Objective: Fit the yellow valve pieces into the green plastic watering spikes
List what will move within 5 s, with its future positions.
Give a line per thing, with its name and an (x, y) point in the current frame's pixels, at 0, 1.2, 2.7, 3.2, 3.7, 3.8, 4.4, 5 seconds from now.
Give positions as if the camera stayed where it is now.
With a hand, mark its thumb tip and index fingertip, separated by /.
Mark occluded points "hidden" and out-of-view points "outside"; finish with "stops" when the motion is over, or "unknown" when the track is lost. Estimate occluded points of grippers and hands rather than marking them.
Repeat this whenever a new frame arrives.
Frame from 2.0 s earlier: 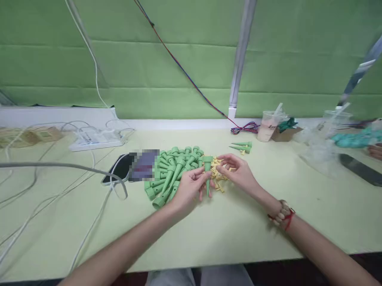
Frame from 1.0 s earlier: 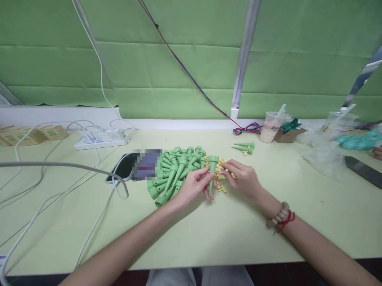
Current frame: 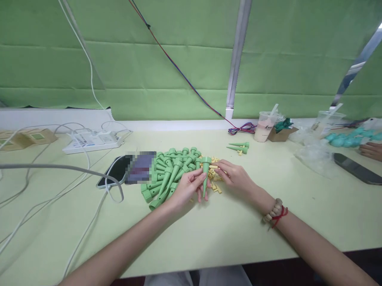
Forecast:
small yellow valve piece: (214, 167) (214, 173) (216, 177) (216, 176) (211, 169) (211, 169) (214, 172) (215, 174)
left hand: (211, 174)/(210, 182) (206, 179)/(203, 187) (205, 179)/(207, 176) (204, 179)/(207, 177) (207, 172)/(204, 182) (209, 172)/(207, 183) (208, 173)/(207, 189) (211, 179)/(209, 190)
right hand: (217, 169)/(210, 168) (211, 174)/(215, 183) (208, 178)/(210, 182) (208, 177)/(211, 181) (212, 174)/(211, 165) (213, 174)/(211, 167) (217, 175)/(213, 171) (215, 166)/(220, 182)

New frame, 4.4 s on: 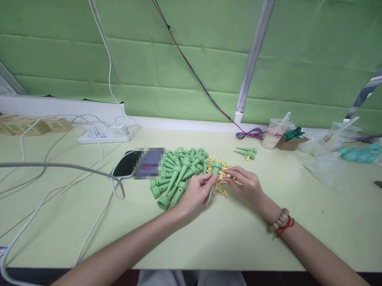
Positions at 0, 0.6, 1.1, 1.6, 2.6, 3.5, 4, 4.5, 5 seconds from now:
green plastic watering spike: (214, 176) (218, 176) (213, 174) (215, 180) (234, 171) (225, 178) (211, 178) (204, 166) (195, 168)
small yellow valve piece: (223, 175) (224, 177) (221, 169) (222, 174) (239, 168) (230, 174) (216, 172) (205, 168) (201, 168)
left hand: (219, 175)/(216, 191) (221, 182)/(217, 191) (219, 172)/(218, 185) (220, 181)/(213, 195) (172, 167)/(157, 157) (161, 198)/(164, 190) (198, 174)/(194, 161) (198, 158)/(201, 161) (195, 154)/(199, 160)
right hand: (225, 178)/(222, 174) (226, 169)/(228, 185) (224, 172)/(223, 167) (225, 174)/(221, 174) (239, 162)/(241, 176) (232, 168)/(234, 183) (218, 168)/(220, 183) (205, 167)/(209, 182) (203, 174)/(204, 166)

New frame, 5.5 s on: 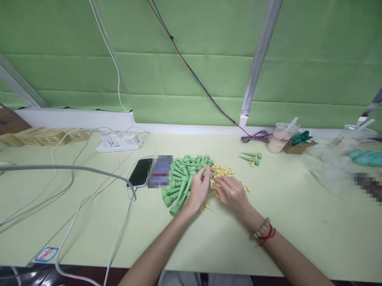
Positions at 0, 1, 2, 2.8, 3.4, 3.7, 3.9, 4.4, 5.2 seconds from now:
green plastic watering spike: (209, 180) (210, 181) (199, 178) (199, 179) (206, 178) stops
small yellow valve piece: (214, 184) (214, 183) (202, 175) (203, 176) (214, 177) (214, 177) (216, 181) stops
left hand: (212, 169)/(215, 174) (209, 167)/(218, 174) (192, 161)/(202, 166) (196, 164)/(204, 166) (206, 163)/(210, 170) (206, 165)/(210, 170) (214, 170)/(214, 174) (209, 168)/(212, 174) (210, 167)/(212, 173)
right hand: (215, 186)/(213, 183) (215, 184)/(213, 186) (217, 180)/(216, 184) (210, 191)/(205, 186) (217, 180)/(219, 175) (217, 181)/(219, 176) (215, 183)/(219, 182) (217, 185)/(217, 187) (216, 183)/(214, 181)

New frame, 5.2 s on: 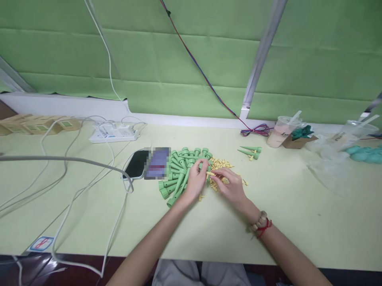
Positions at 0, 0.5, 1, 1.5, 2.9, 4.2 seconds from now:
right hand: (213, 177)/(211, 174) (213, 173)/(213, 181) (213, 177)/(212, 182) (212, 178)/(213, 181) (213, 174)/(211, 185) (213, 173)/(216, 185)

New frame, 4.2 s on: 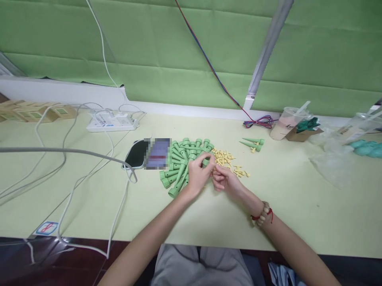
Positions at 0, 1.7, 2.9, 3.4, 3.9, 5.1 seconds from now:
green plastic watering spike: (205, 164) (251, 151) (245, 149) (248, 148) stops
small yellow valve piece: (214, 167) (254, 155) hidden hidden (252, 152) (252, 152)
green plastic watering spike: hidden hidden (212, 178) (205, 199) (198, 195) (196, 174)
small yellow valve piece: hidden hidden (228, 193) (228, 193) (230, 196) (220, 166)
left hand: (213, 156)/(214, 160) (205, 155)/(202, 147) (208, 158)/(206, 154) (213, 216)/(226, 191) (221, 182)/(222, 174) (203, 172)/(204, 170)
right hand: (214, 164)/(217, 176) (253, 150)/(258, 149) (242, 154)/(243, 146) (240, 156)/(242, 149) (233, 202)/(229, 194) (219, 166)/(219, 165)

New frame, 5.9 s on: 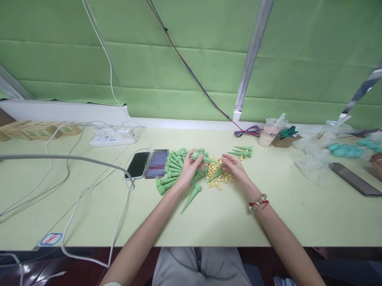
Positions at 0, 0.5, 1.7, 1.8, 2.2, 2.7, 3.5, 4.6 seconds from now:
green plastic watering spike: (202, 158) (204, 168) (206, 170) (206, 171) (206, 172) (205, 175) (205, 180) (201, 179)
small yellow valve piece: (220, 160) (217, 159) (212, 168) (212, 168) (211, 168) (210, 172) (209, 172) (206, 174)
left hand: (203, 154)/(199, 151) (206, 160)/(208, 154) (218, 177)/(211, 157) (218, 178)/(212, 159) (219, 178)/(214, 160) (218, 181)/(214, 168) (205, 164)/(211, 167) (204, 161)/(207, 169)
right hand: (222, 158)/(221, 156) (220, 159)/(220, 162) (213, 170)/(217, 171) (214, 171)/(218, 172) (214, 171)/(219, 172) (213, 175)/(218, 176) (210, 174)/(210, 181) (208, 177)/(208, 176)

